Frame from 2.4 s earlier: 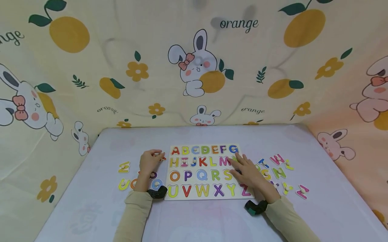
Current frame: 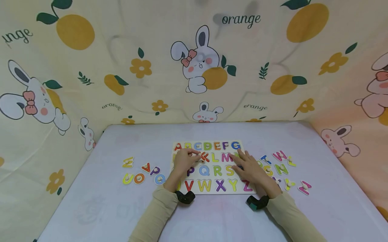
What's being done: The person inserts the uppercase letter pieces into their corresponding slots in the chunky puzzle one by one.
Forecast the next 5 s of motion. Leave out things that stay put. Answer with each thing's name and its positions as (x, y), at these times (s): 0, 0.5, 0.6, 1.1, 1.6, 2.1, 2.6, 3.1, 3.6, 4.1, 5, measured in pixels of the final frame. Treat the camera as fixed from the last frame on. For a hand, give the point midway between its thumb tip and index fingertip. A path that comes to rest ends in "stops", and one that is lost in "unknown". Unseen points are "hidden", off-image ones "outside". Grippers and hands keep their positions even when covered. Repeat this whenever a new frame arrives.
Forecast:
yellow-green letter L piece: (291, 162) (291, 162) (291, 162) (291, 162) (291, 162) (291, 162) (291, 162) (291, 162) (290, 160) (291, 160) (275, 157)
left hand: (204, 155) (208, 156) (208, 157) (207, 157) (207, 157) (201, 167) (200, 174) (201, 175) unknown

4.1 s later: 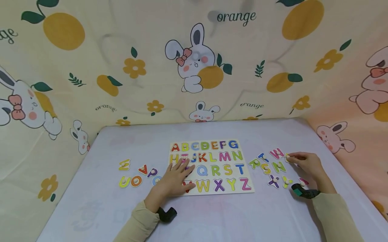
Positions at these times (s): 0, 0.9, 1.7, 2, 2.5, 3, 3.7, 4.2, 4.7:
yellow-green letter L piece: (288, 158) (272, 155) (243, 155) (232, 155) (217, 157) (211, 157) stops
right hand: (290, 156) (275, 154) (244, 154) (235, 154) (220, 157) (213, 157) (214, 156) (216, 156) (232, 151)

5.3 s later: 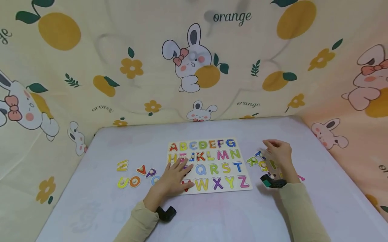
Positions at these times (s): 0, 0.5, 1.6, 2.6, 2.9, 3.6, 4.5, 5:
pink letter M piece: (273, 151) (273, 151) (272, 151) (269, 147) (267, 145) (248, 143) (231, 147) (225, 152)
right hand: (267, 141) (279, 148) (278, 150) (275, 145) (273, 144) (254, 142) (236, 147) (229, 150)

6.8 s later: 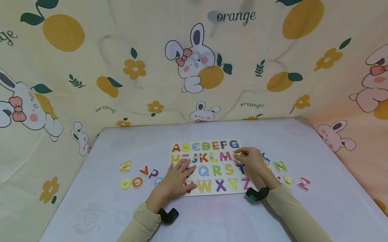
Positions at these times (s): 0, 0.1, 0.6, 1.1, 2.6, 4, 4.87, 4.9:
green letter N piece: (280, 166) (280, 166) (280, 166) (280, 166) (278, 163) (246, 156) (238, 156) (238, 156)
right hand: (238, 155) (241, 155) (256, 156) (275, 160) (282, 163) (251, 153) (242, 155) (242, 155)

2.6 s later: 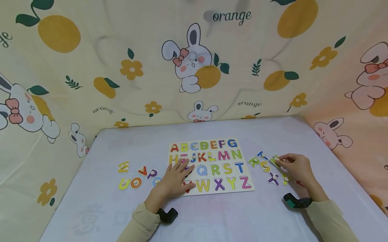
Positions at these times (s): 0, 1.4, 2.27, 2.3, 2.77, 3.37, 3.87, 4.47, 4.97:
green letter N piece: (276, 161) (244, 155) (236, 155) stops
right hand: (280, 161) (249, 152) (240, 154) (240, 154) (240, 154) (240, 154) (238, 151) (228, 159) (228, 159)

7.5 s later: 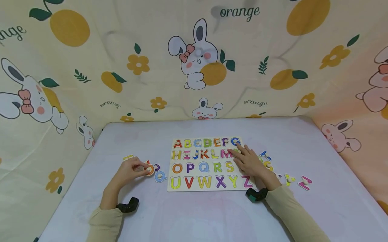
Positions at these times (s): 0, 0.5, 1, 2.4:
orange letter O piece: (149, 170) (160, 165) (173, 168) (177, 168)
left hand: (152, 170) (164, 165) (176, 168) (169, 161)

